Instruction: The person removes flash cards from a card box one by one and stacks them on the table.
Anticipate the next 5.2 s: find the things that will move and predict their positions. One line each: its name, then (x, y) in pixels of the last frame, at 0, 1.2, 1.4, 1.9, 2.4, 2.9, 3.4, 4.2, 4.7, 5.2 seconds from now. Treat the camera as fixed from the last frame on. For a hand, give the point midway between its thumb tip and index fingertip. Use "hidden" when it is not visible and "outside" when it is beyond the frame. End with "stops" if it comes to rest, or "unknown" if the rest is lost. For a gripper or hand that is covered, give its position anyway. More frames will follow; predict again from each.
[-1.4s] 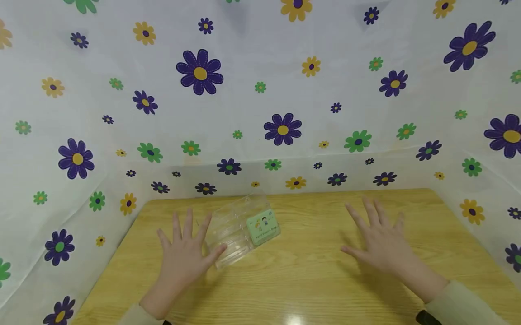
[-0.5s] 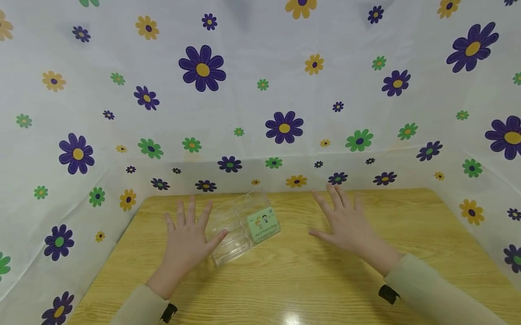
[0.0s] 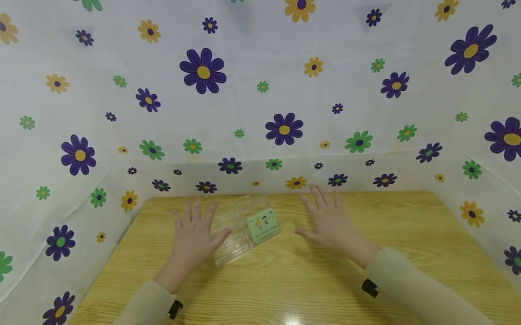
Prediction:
clear plastic card box: (243, 228) (243, 228) (243, 228) (241, 228) (244, 228) (249, 227) (255, 226) (266, 227) (275, 229) (281, 231)
right hand: (286, 207) (264, 202) (260, 203) (251, 203) (250, 204) (255, 203) (261, 205) (272, 210) (282, 214) (290, 218)

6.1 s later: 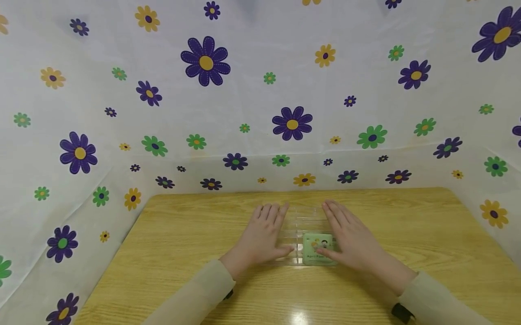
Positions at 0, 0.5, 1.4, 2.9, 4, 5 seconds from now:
right hand: (308, 223) (310, 224) (311, 222) (329, 227) (326, 234) (326, 234)

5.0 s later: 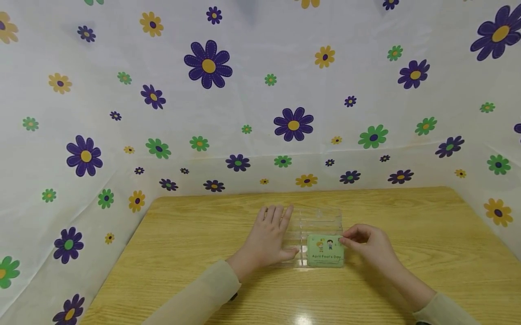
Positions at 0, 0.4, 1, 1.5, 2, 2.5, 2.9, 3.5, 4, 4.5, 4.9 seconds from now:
green April Fool's Day flash card: (326, 249) (326, 247) (326, 242) (330, 237) (340, 232) (353, 227) (362, 232) (369, 237) (370, 243) stops
right hand: (329, 234) (328, 232) (329, 225) (333, 220) (342, 214) (354, 209) (362, 213) (367, 220) (366, 225) stops

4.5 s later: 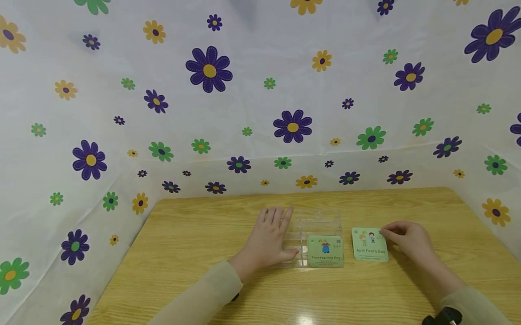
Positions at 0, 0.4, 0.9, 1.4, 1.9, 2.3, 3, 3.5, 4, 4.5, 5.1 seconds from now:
right hand: (367, 227) (365, 228) (365, 228) (365, 226) (366, 224) (363, 223) (354, 221) (345, 222) (339, 224) (334, 229) (330, 231)

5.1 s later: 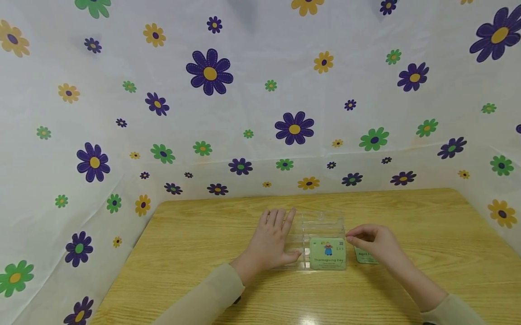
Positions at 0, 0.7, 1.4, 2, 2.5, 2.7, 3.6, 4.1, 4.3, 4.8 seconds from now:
green Thanksgiving Day flash card: (328, 253) (328, 253) (328, 252) (328, 251) (328, 249) (328, 247) (330, 245) (333, 243) (337, 241) (342, 238)
right hand: (333, 233) (331, 236) (330, 238) (330, 236) (330, 233) (330, 232) (331, 228) (334, 225) (336, 223) (341, 220)

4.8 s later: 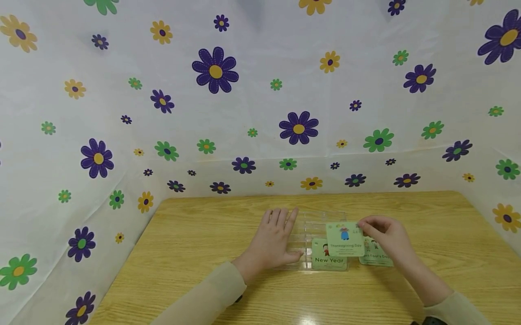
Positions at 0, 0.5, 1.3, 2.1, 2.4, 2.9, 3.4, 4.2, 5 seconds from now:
green Thanksgiving Day flash card: (344, 239) (350, 237) (360, 234) (371, 236) (372, 238) (373, 241) (374, 245) stops
right hand: (344, 221) (349, 219) (360, 217) (368, 219) (368, 221) (369, 224) (371, 226) stops

